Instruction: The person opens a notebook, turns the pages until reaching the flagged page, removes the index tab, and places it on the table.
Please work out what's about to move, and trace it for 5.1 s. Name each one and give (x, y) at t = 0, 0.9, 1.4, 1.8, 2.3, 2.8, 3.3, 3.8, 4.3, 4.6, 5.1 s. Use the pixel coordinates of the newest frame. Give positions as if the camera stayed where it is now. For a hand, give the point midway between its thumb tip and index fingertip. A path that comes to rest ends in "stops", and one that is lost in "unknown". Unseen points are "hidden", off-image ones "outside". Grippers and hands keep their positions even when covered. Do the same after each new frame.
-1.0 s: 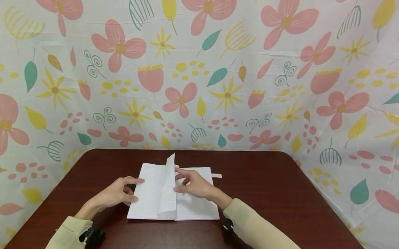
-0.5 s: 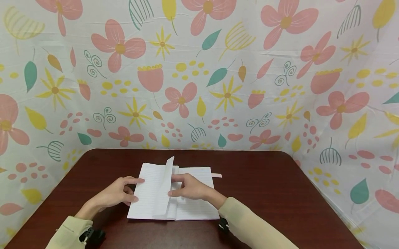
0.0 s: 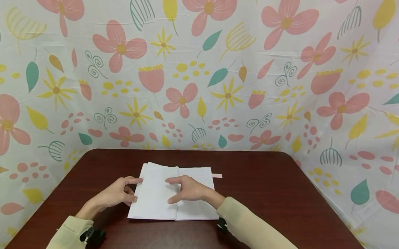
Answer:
right hand: (173, 192) (177, 191) (199, 193) (219, 196) (222, 199) (219, 198) (219, 198) (218, 199) (217, 199) (215, 198) (212, 196)

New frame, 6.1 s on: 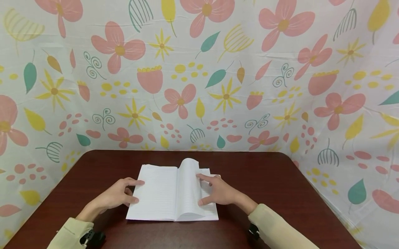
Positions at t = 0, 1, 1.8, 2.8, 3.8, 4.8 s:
right hand: (203, 188) (199, 183) (191, 183) (180, 182) (171, 187) (170, 192)

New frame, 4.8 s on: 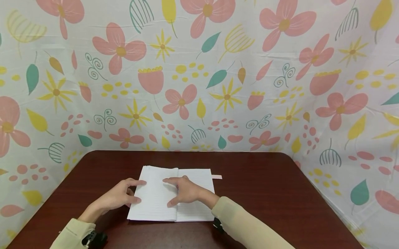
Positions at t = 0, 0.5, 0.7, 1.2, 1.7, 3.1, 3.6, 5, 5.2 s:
right hand: (171, 192) (176, 192) (183, 190) (207, 190) (220, 195) (219, 200) (219, 200) (212, 195) (210, 194)

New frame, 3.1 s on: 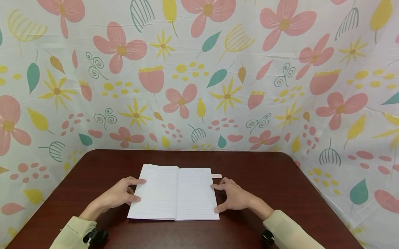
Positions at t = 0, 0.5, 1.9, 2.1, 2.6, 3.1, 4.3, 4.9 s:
right hand: (219, 199) (219, 199) (212, 194) (210, 193) (206, 190) (202, 187) (191, 183) (185, 182)

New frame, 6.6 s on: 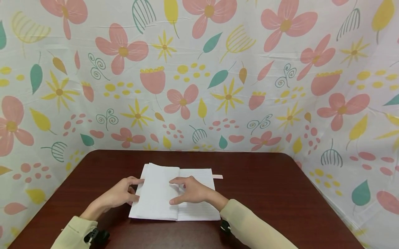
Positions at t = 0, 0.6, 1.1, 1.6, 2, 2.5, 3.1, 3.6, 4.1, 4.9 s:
right hand: (176, 192) (178, 194) (177, 194) (188, 193) (205, 193) (218, 198) (221, 199) (221, 200) (220, 200) (218, 201)

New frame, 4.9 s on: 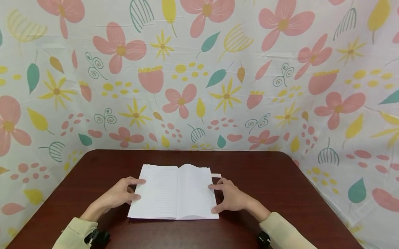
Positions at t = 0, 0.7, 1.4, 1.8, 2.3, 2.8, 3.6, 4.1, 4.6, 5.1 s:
right hand: (216, 200) (207, 195) (198, 183) (196, 183) (195, 188) (190, 185) (185, 178) (183, 175) (177, 181) (175, 191)

